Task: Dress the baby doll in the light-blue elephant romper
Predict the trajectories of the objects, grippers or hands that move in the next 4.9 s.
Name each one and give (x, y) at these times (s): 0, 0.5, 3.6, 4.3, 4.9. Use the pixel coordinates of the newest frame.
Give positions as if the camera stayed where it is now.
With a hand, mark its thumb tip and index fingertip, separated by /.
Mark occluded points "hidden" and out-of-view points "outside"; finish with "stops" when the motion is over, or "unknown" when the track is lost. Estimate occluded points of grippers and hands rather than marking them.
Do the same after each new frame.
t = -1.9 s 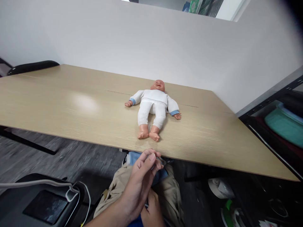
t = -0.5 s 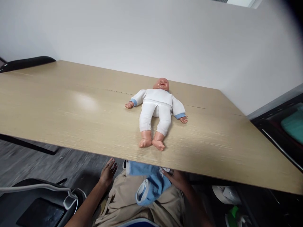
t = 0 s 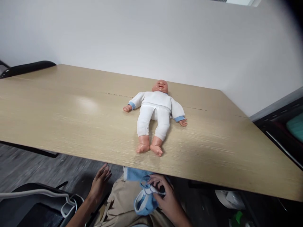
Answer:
light-blue elephant romper: (145, 189) (149, 189) (141, 178) hidden (157, 133)
left hand: (108, 170)/(107, 165) (108, 170)/(108, 168) (111, 170)/(110, 178) (160, 155)/(150, 152) (160, 115)/(160, 114)
right hand: (156, 192)/(149, 179) (167, 185)/(163, 178) (158, 205)/(150, 197) (183, 160)/(172, 144) (161, 143)/(155, 121)

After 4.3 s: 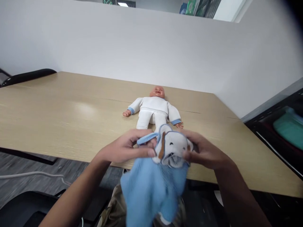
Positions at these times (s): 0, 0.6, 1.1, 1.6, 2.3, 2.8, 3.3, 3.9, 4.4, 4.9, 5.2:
light-blue elephant romper: (155, 177) (154, 139) (154, 139) (157, 126) (153, 133) (152, 146) (151, 139) (148, 149) (149, 145) (152, 136) (160, 136)
left hand: (158, 155)/(149, 153) (157, 120)/(157, 119) (146, 125)/(150, 126) (144, 120)/(147, 126) (144, 129)/(143, 136) (142, 139)/(140, 139) (142, 132)/(140, 127) (138, 147)/(138, 138) (136, 138)/(141, 134) (140, 130)/(143, 124) (143, 126)/(144, 117)
right hand: (177, 158)/(168, 145) (159, 145)/(153, 125) (165, 152)/(150, 133) (167, 137)/(153, 135) (153, 128)/(153, 125) (153, 141)/(154, 141) (153, 134)/(155, 131) (150, 145)/(151, 143) (152, 145)/(149, 137) (155, 139)/(151, 129) (169, 135)/(161, 121)

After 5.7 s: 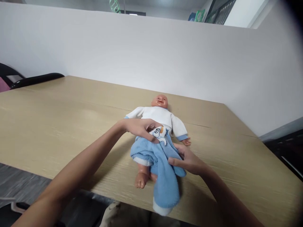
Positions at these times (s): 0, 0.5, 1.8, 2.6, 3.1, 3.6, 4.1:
light-blue elephant romper: (160, 158) (160, 163) (163, 150) (163, 155) (164, 172) (166, 179) (169, 176)
baby doll in white outfit: (156, 121) (156, 121) (156, 121) (156, 121) (156, 121) (154, 127) (156, 128)
left hand: (161, 147)/(162, 143) (160, 157)/(160, 158) (165, 148)/(170, 148) (160, 165)/(167, 161) (167, 169)/(169, 158) (159, 177)/(166, 154) (166, 175)/(171, 154)
right hand: (168, 161)/(163, 153) (174, 167)/(168, 162) (184, 176)/(170, 146) (172, 157)/(170, 150) (163, 178)/(165, 173) (170, 189)/(176, 182) (178, 187)/(174, 177)

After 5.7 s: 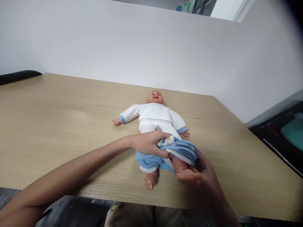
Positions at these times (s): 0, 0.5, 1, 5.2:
light-blue elephant romper: (169, 154) (163, 155) (160, 147) (153, 143)
left hand: (171, 159)/(172, 151) (145, 155)/(148, 141) (146, 130)/(145, 131) (136, 112)/(135, 115)
right hand: (182, 161)/(181, 150) (186, 160)/(176, 138) (171, 130)/(171, 131) unknown

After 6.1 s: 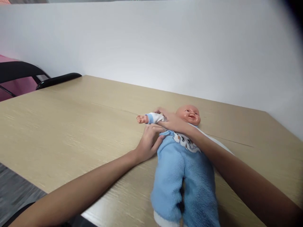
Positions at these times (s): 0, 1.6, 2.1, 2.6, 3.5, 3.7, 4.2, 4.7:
left hand: (163, 136)/(165, 134) (164, 121)/(160, 125) (170, 118)/(169, 121) unknown
right hand: (158, 123)/(153, 117) (174, 128)/(180, 128) (182, 125)/(185, 127) (186, 123)/(187, 125) (193, 133)/(199, 139) (207, 148)/(209, 142) (235, 168)/(238, 155) (241, 159)/(252, 145)

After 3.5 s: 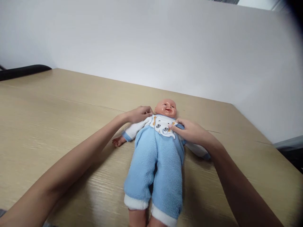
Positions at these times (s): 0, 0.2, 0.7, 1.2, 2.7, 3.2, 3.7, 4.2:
left hand: (152, 115)/(151, 116) (153, 111)/(153, 111) (186, 130)/(186, 130) (192, 131)/(191, 130) (179, 122)/(178, 121) (173, 120)/(176, 116) (171, 121)/(177, 120) (175, 123)/(176, 121)
right hand: (169, 124)/(175, 130) (181, 137)/(184, 132) (203, 151)/(206, 141) (207, 143)/(216, 131) unknown

